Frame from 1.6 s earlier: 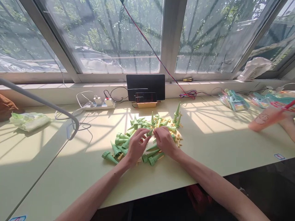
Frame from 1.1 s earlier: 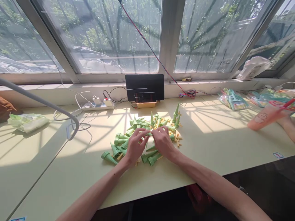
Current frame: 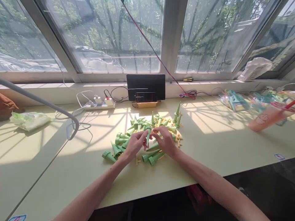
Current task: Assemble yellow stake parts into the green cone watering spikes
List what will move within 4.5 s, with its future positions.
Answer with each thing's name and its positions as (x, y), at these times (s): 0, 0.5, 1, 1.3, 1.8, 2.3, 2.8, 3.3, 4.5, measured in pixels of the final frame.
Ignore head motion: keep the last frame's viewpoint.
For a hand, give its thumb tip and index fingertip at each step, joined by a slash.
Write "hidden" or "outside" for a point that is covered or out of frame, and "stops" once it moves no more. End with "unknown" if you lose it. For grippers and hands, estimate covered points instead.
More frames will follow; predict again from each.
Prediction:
green cone watering spike: (148, 135) (149, 135) (150, 134) (152, 134) (153, 133) (154, 135) (154, 137) (154, 136) (154, 131)
left hand: (150, 131)/(152, 139) (150, 133)/(151, 139) (153, 137)/(150, 139) (155, 140)/(151, 139) (155, 141)/(153, 138) (153, 140)/(155, 135) (149, 138)/(156, 132) (151, 138)/(156, 132) (154, 142)/(158, 135)
right hand: (153, 133)/(153, 133) (152, 134)/(153, 133) (155, 132)/(155, 134) (157, 130)/(157, 136) (159, 130)/(160, 137) stops

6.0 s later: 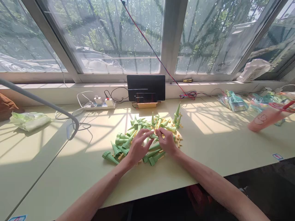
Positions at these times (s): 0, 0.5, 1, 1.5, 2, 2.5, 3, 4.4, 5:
left hand: (152, 139)/(155, 132) (152, 137)/(150, 148) (153, 137)/(150, 148) (156, 141)/(152, 145) (155, 143)/(154, 142) (154, 141)/(157, 136) (153, 141)/(157, 136) (152, 137)/(149, 149) (155, 141)/(151, 147)

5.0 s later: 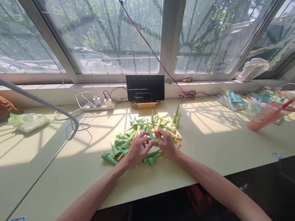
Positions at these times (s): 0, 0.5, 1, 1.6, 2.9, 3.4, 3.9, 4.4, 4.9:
green cone watering spike: (152, 136) (152, 135) (152, 136) (153, 138) (152, 139) (154, 142) (153, 139) (153, 136) (155, 137)
left hand: (154, 141)/(150, 147) (155, 143)/(152, 143) (154, 143)/(154, 140) (151, 140)/(155, 134) (152, 137)/(149, 148) (154, 141)/(149, 147) (156, 144)/(152, 144) (155, 143)/(153, 143) (153, 141)/(154, 139)

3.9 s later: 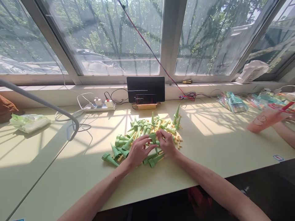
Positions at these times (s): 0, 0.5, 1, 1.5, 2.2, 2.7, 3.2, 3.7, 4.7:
left hand: (157, 146)/(152, 145) (156, 144)/(154, 144) (153, 142)/(155, 141) (151, 143)/(154, 140) (148, 142)/(153, 139) (148, 135)/(148, 135) (152, 140)/(146, 148) (153, 142)/(148, 148) (152, 143)/(155, 138)

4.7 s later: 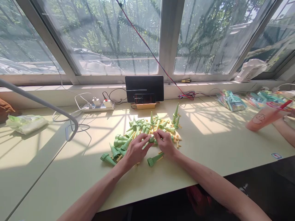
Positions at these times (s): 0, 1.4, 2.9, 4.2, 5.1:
green cone watering spike: (152, 139) (149, 131) (149, 130) stops
left hand: (151, 143)/(154, 137) (147, 136)/(149, 134) (149, 135)/(150, 138) (148, 136)/(151, 133) (150, 138)/(151, 131)
right hand: (154, 133)/(159, 140) (151, 135)/(153, 139) (151, 138)/(152, 141) (152, 133)/(156, 138) (153, 133)/(155, 138)

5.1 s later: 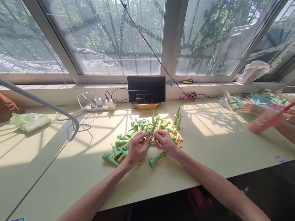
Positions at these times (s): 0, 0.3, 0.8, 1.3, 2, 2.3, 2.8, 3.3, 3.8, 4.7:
green cone watering spike: (153, 130) (152, 130) (151, 131) (152, 131) (152, 130) (152, 130) (152, 131) (150, 133) (150, 133) (141, 126)
left hand: (151, 138)/(152, 131) (151, 137)/(152, 132) (152, 137)/(152, 136) (153, 137)/(152, 135) (153, 137)/(152, 132) (152, 136)/(152, 132) (152, 136)/(152, 134) (153, 140)/(150, 142) (153, 140)/(151, 141) (144, 130)/(142, 125)
right hand: (154, 133)/(156, 138) (154, 134)/(156, 138) (153, 136)/(157, 141) (154, 135)/(155, 140) (154, 134)/(155, 139) (153, 134)/(154, 138) (151, 137)/(154, 139) (152, 139)/(155, 145) (152, 139)/(156, 146) (149, 144)/(146, 143)

